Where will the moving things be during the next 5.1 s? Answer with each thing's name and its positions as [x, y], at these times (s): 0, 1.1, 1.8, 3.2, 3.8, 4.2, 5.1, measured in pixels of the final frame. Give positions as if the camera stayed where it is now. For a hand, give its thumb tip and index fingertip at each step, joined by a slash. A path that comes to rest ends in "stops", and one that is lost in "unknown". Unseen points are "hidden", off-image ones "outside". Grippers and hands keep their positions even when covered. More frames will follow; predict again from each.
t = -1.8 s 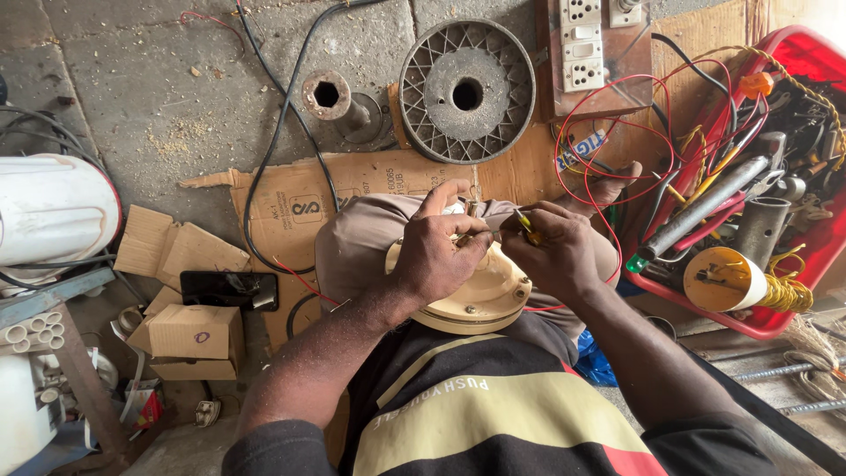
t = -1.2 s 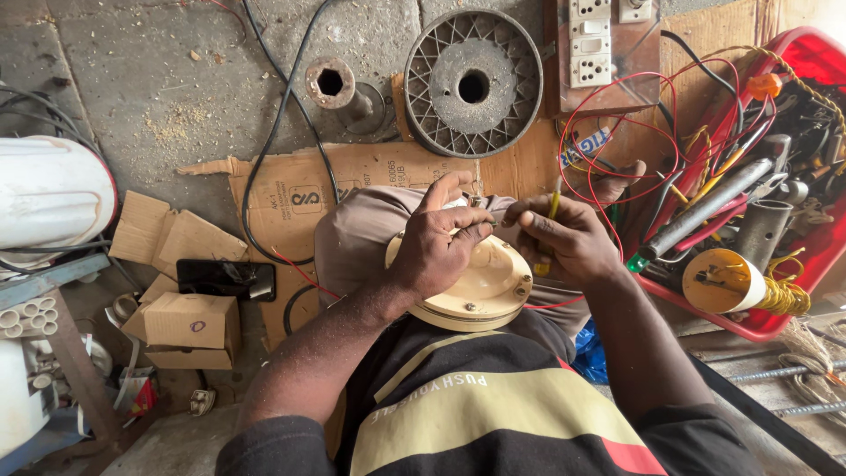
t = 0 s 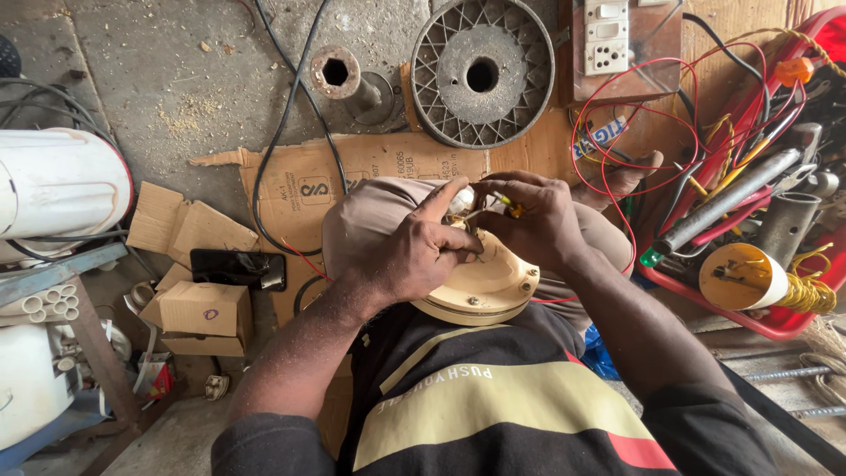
yellow screwdriver: [510, 205] [536, 244] [539, 243] [533, 248] [516, 247] [515, 245] [523, 246]
left hand: [466, 256]/[481, 249] [463, 225]/[456, 222] [468, 226]/[459, 226] [470, 234]/[463, 229] stops
right hand: [478, 222]/[478, 188] [540, 254]/[534, 236] [535, 251]/[543, 224] [533, 255]/[534, 240] [523, 262]/[523, 255] [525, 257]/[525, 252] [521, 255]/[523, 239]

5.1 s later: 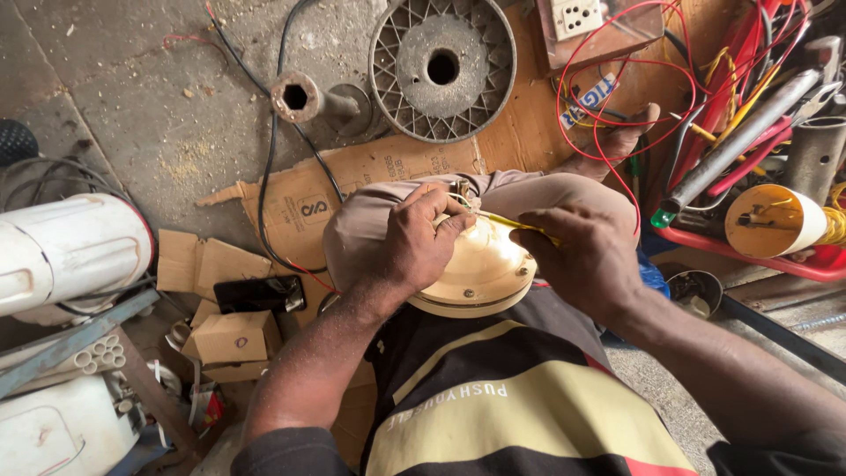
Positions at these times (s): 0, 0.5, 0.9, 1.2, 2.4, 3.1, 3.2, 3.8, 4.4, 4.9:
yellow screwdriver: [521, 226] [494, 218] [491, 219] [507, 228] [502, 228] [504, 225] [501, 224] [510, 218] [482, 210] [485, 187]
left hand: [469, 219]/[459, 216] [465, 215]/[455, 212] [462, 215]/[453, 213] [463, 213]/[454, 209] [456, 216]/[448, 214] [456, 228]/[449, 219] [455, 226]/[450, 218] [451, 228]/[447, 213] [441, 220]/[442, 199] [438, 219]/[445, 195]
right hand: [519, 236]/[520, 219] [509, 228]/[520, 239] [509, 228]/[514, 226] [508, 245]/[510, 223] [499, 244]/[498, 224] [500, 246]/[501, 218] [507, 241]/[506, 216] [521, 234]/[523, 216] [463, 225]/[464, 198] [463, 207]/[465, 193]

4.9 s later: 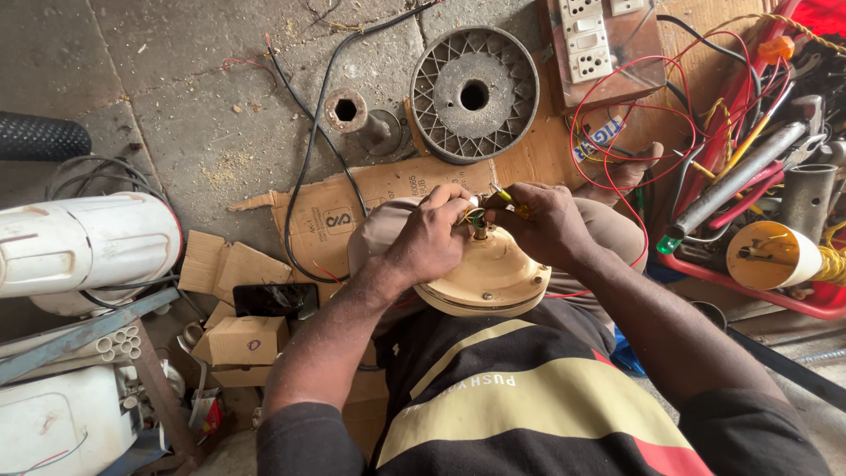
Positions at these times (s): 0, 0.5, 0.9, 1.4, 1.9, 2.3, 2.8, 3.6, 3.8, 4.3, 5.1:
yellow screwdriver: [510, 201] [511, 211] [507, 243] [547, 234] [550, 223] [551, 215] [553, 223] [511, 205] [508, 187] [546, 243] [522, 240]
left hand: [465, 230]/[473, 208] [470, 243]/[482, 229] [462, 256]/[486, 234] [469, 232]/[476, 205] [514, 231]/[510, 221] [516, 227]/[512, 214] [519, 229]/[513, 216] [475, 266]/[481, 247] [480, 255]/[484, 235] [478, 233]/[476, 228] [475, 236]/[470, 233]
right hand: [490, 218]/[491, 206] [487, 223]/[492, 208] [483, 252]/[486, 232] [519, 242]/[520, 236] [511, 230]/[520, 221] [518, 217]/[526, 221] [535, 205]/[526, 215] [490, 227]/[491, 196] [481, 217]/[486, 197] [555, 256]/[554, 243] [540, 245]/[540, 254]

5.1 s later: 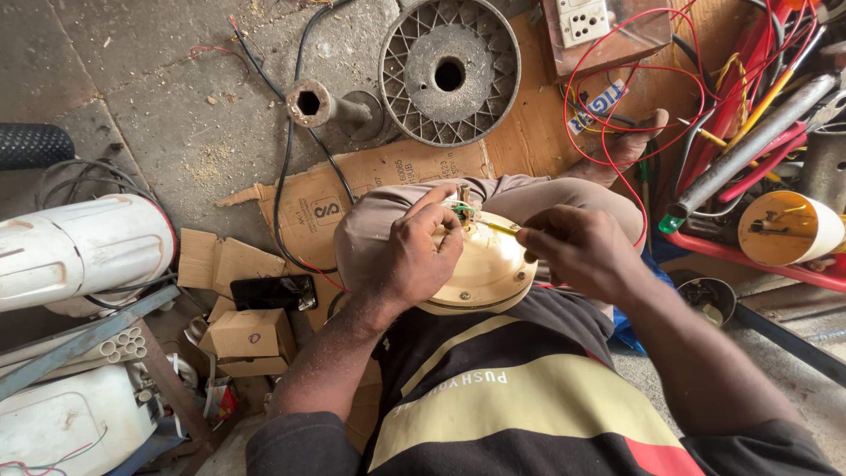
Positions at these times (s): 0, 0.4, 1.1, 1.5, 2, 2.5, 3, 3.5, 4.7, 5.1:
yellow screwdriver: [509, 230] [527, 229] [533, 232] [520, 234] [525, 236] [526, 235] [511, 231] [526, 236] [518, 235] [510, 237]
left hand: [458, 229]/[453, 225] [460, 227]/[452, 225] [462, 227]/[456, 221] [466, 227]/[459, 221] [472, 225]/[464, 217] [468, 227]/[463, 217] [471, 228]/[461, 219] [478, 227]/[461, 224] [474, 226]/[457, 226] [470, 227]/[454, 226]
right hand: [528, 235]/[529, 243] [516, 237]/[527, 218] [526, 243]/[534, 214] [528, 241]/[538, 238] [522, 247]/[527, 240] [522, 245]/[523, 231] [519, 241]/[529, 235] [522, 254]/[521, 228] [517, 245]/[520, 231] [512, 231]/[520, 247]

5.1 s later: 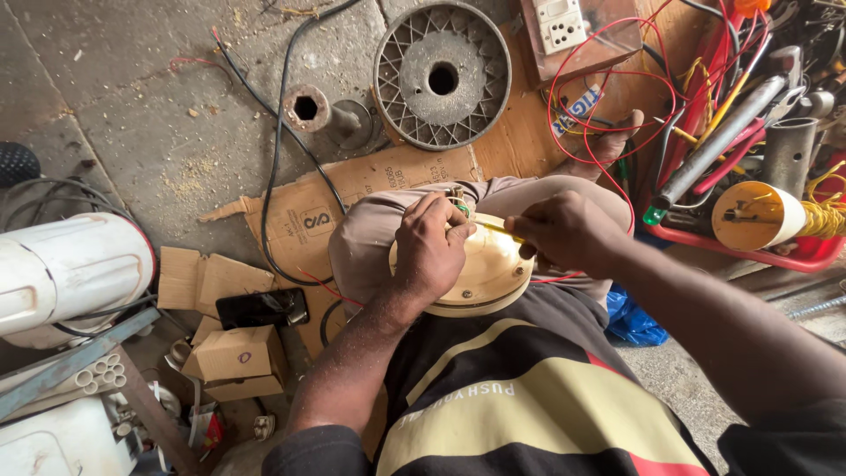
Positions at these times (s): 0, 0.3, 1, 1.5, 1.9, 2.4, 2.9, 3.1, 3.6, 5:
cream ceiling fan motor: [472, 262] [478, 268] [477, 269] [468, 259] [474, 262] [477, 259] [475, 252] [471, 167] [454, 69] [457, 75]
yellow screwdriver: [509, 234] [513, 222] [498, 220] [501, 216] [548, 179] [528, 210] [561, 221] [596, 163] [537, 73] [532, 131]
fan downrod with cream canopy and yellow wire: [764, 217] [764, 217] [764, 217] [764, 217] [764, 217] [764, 217] [764, 217] [764, 217] [764, 217] [762, 184]
left hand: [471, 225]/[456, 225] [470, 223]/[457, 222] [467, 223]/[457, 219] [466, 217]/[456, 216] [481, 229]/[465, 195] [478, 243]/[459, 211] [417, 252]/[413, 265] [400, 202]/[402, 195] [349, 125]/[349, 115] [516, 241]/[518, 222]
right hand: [511, 227]/[520, 243] [510, 238]/[508, 218] [513, 229]/[516, 215] [512, 226]/[515, 212] [544, 207]/[545, 191] [518, 227]/[541, 228] [538, 235]/[537, 250] [552, 180]/[542, 156] [497, 103]/[498, 101] outside/[829, 139]

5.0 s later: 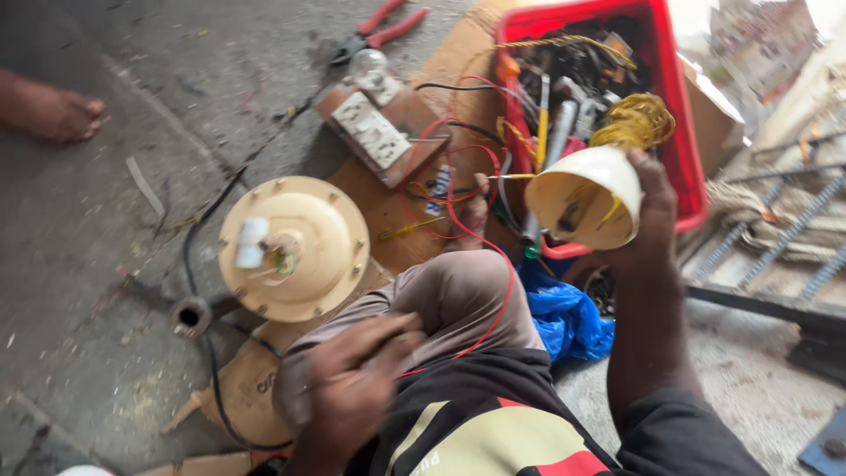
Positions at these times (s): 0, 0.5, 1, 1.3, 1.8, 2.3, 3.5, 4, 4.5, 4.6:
fan downrod with cream canopy and yellow wire: [591, 193] [464, 276] [368, 352] [336, 345] [188, 373] [302, 363] [404, 318] [403, 325] [407, 325] [388, 341]
left hand: [406, 345]/[402, 327] [454, 318]/[434, 288] [330, 367]/[327, 343] [274, 362]/[269, 333] [96, 424]/[73, 386] [227, 371]/[221, 342] [323, 321]/[323, 302] [291, 311]/[291, 298] [307, 346]/[304, 336] [274, 357]/[262, 349]
right hand: [644, 152]/[609, 144] [480, 230]/[453, 242] [451, 378]/[393, 294] [491, 327]/[455, 288] [630, 208]/[624, 184] [432, 367]/[381, 322] [438, 366]/[380, 263] [398, 330]/[376, 296] [439, 378]/[389, 265] [459, 345]/[408, 293]

